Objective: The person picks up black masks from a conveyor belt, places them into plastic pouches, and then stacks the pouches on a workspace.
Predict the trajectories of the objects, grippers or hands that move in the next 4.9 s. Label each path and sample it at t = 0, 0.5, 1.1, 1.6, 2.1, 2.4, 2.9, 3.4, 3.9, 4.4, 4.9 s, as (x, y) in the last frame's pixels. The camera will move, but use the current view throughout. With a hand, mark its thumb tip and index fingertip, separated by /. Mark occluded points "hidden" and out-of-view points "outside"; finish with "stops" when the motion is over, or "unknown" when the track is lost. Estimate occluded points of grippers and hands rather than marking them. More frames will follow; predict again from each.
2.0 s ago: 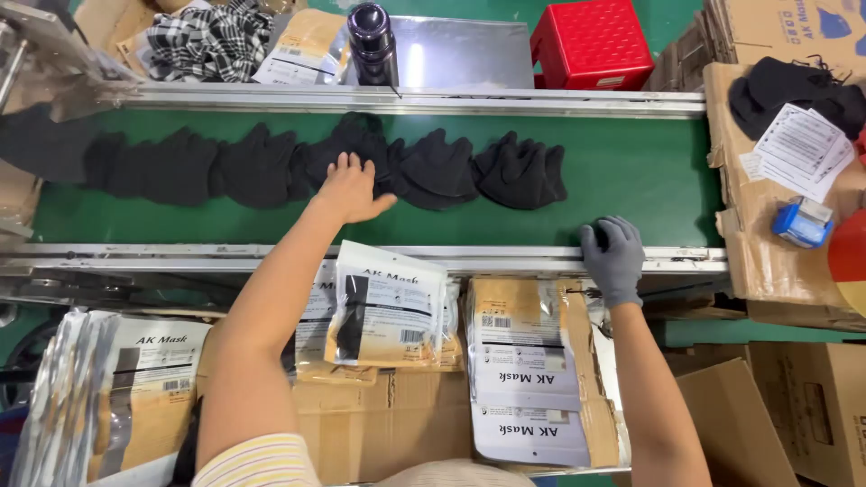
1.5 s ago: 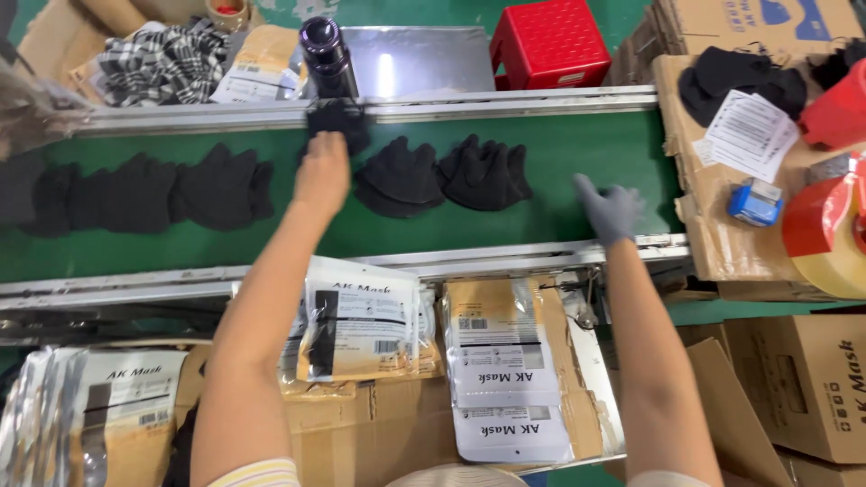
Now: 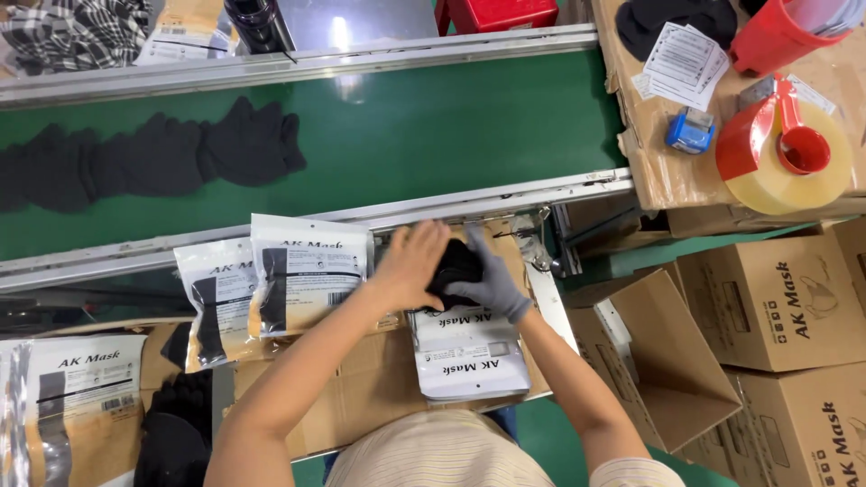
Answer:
bunch of black masks: (456, 272) (479, 257) (500, 295) (505, 323) (490, 360) hidden hidden hidden hidden hidden hidden
AK Mask plastic pouch: (460, 311) (460, 311) (446, 288) (448, 278) (448, 372) (422, 361) (369, 359) (256, 282) (238, 262) stops
left hand: (439, 296)/(442, 221) (470, 327)/(461, 315) (468, 333)/(469, 310) (487, 307)/(491, 287) (483, 343)/(485, 316) (462, 349)/(465, 346) (384, 317)/(384, 315) (287, 268)/(257, 237) (206, 407)/(172, 433) (189, 427)/(176, 441) (186, 426)/(170, 443)
right hand: (450, 292)/(473, 222) (481, 279)/(494, 228) (507, 307)/(502, 273) (493, 324)/(490, 303) (480, 384)/(468, 354) (473, 361)/(463, 334) (393, 325)/(389, 320) (354, 310)/(314, 276) (494, 159)/(491, 150) (499, 145)/(505, 135) (499, 145)/(503, 138)

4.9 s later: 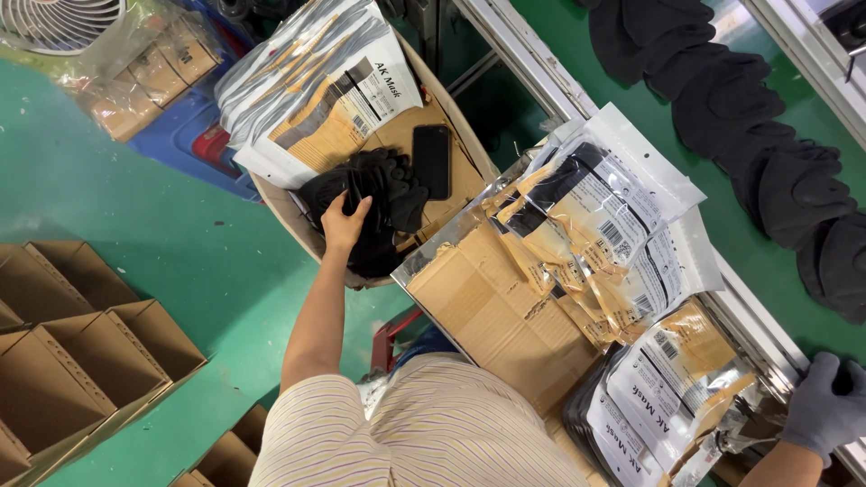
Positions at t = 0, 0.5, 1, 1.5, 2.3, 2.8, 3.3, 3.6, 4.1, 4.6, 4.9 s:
bunch of black masks: hidden hidden hidden hidden outside outside outside outside (840, 296) (766, 401) (702, 399)
single black mask: hidden hidden hidden (337, 202) (311, 166) outside (791, 178) (782, 179) (810, 193) hidden hidden
left hand: (369, 198)/(346, 190) (370, 198)/(344, 190) (367, 200)/(329, 175) (366, 200)/(353, 175) (315, 186)/(274, 131) (810, 183)/(856, 173) (736, 220)/(764, 200) (737, 215)/(761, 197) (779, 217)/(809, 201) (743, 423)/(793, 342) (637, 405)/(732, 357)
right hand: (826, 367)/(833, 364) (824, 366)/(833, 362) (823, 369)/(832, 368) (819, 366)/(832, 365) (836, 413)/(853, 421) (833, 415)/(856, 425) (865, 335)/outside outside (831, 300)/outside (734, 410)/(795, 415) (644, 399)/(750, 391)

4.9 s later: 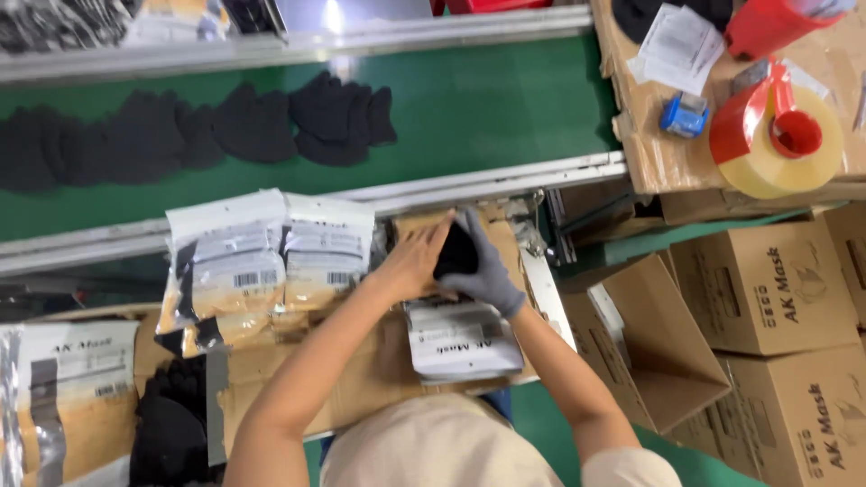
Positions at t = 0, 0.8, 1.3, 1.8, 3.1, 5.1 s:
bunch of black masks: (456, 252) (457, 263) (489, 299) (498, 312) hidden hidden
AK Mask plastic pouch: (453, 291) (441, 275) (436, 256) (436, 284) (427, 303) hidden
stack of filled mask pouches: (326, 252) (326, 252) (326, 252) (326, 252) (326, 252) (548, 222)
left hand: (451, 296)/(442, 207) (444, 323)/(445, 316) (456, 284)/(455, 279) (480, 302)/(485, 277) (390, 249)/(376, 261) (589, 245)/(572, 235)
right hand: (444, 291)/(466, 213) (466, 305)/(462, 256) (506, 304)/(498, 276) (491, 298)/(481, 291) (479, 310)/(473, 304) (628, 279)/(647, 216)

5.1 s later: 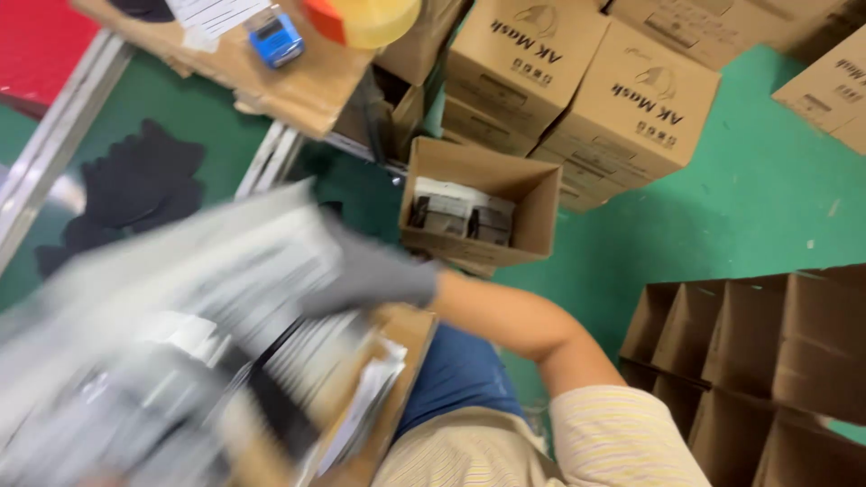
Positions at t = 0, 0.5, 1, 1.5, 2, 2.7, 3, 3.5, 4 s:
bunch of black masks: (146, 176) (146, 176) (146, 176) (193, 198) (238, 108) (162, 267) (158, 301) (289, 346) (299, 357)
stack of filled mask pouches: (189, 352) (487, 201) (455, 186) (435, 254) stops
left hand: (144, 429)/(182, 376) (465, 178)/(459, 170) (440, 200)/(421, 178) (169, 269)/(116, 257) outside (82, 374)/(46, 360) (90, 428)/(11, 420) (269, 464)/(145, 430) (289, 439)/(163, 434)
right hand: (306, 310)/(284, 214) (543, 200)/(528, 196) (470, 185)/(481, 159) (134, 198)/(173, 148) (194, 142)/(208, 127) (101, 317)/(93, 291) (69, 386)/(77, 353) (279, 406)/(209, 376) (260, 448)/(199, 377)

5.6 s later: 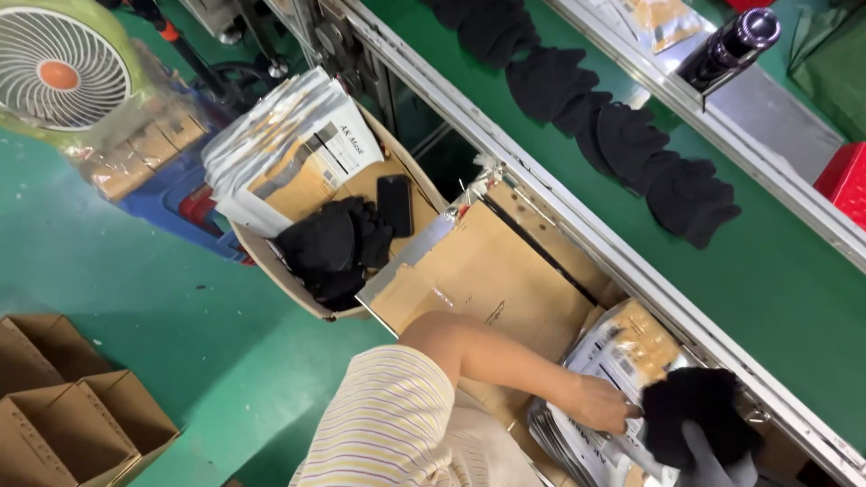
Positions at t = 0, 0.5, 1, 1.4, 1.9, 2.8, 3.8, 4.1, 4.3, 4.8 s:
bunch of black masks: (691, 200) (691, 200) (691, 200) (691, 200) (691, 200) (765, 307) (693, 268) (693, 327) (673, 395) (644, 404)
AK Mask plastic pouch: (625, 372) (638, 374) (631, 376) (532, 412) (524, 357) (498, 252) stops
left hand: (616, 431)/(616, 422) (666, 436)/(665, 430) (650, 439)/(677, 433) (590, 442)/(604, 455) (554, 316)/(554, 316) (564, 125)/(580, 112) (648, 218)/(684, 195) (684, 324)/(683, 325) (654, 406)/(716, 346) (602, 402)/(685, 368)

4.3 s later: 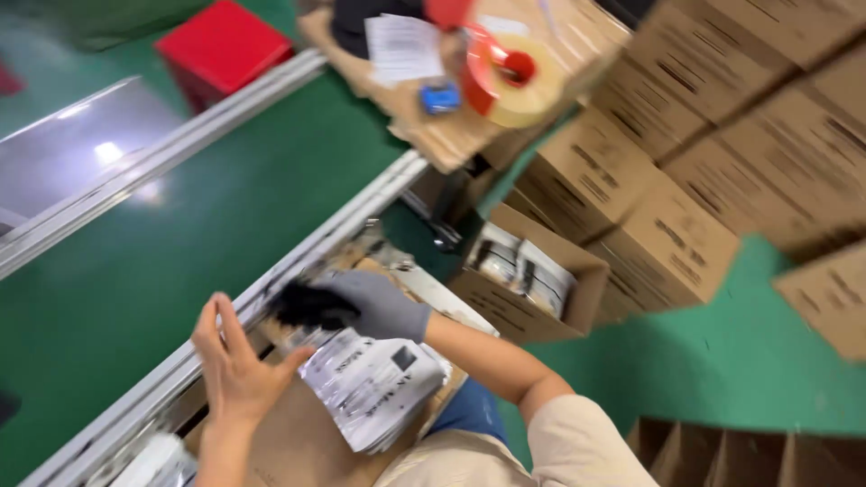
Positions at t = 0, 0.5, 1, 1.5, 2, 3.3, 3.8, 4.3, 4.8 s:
bunch of black masks: (311, 306) (329, 322) (319, 326) (320, 330) (325, 322) (356, 296) (396, 337) (384, 351) hidden
AK Mask plastic pouch: (355, 365) (355, 365) (355, 365) (355, 365) (355, 365) (343, 331) (327, 318) (330, 349) (364, 449)
left hand: (310, 344)/(242, 294) (335, 354)/(285, 292) (336, 360)/(276, 294) (337, 360)/(285, 295) (322, 354)/(263, 298) (371, 358)/(370, 357) (358, 335)/(356, 319) (382, 352)/(374, 329) (399, 407)/(400, 405)
right hand: (334, 321)/(316, 288) (336, 344)/(316, 285) (337, 352)/(311, 285) (332, 353)/(316, 285) (331, 325)/(355, 300) (385, 334)/(353, 304) (406, 341)/(395, 324) (381, 347)/(379, 335) (398, 447)/(379, 431)

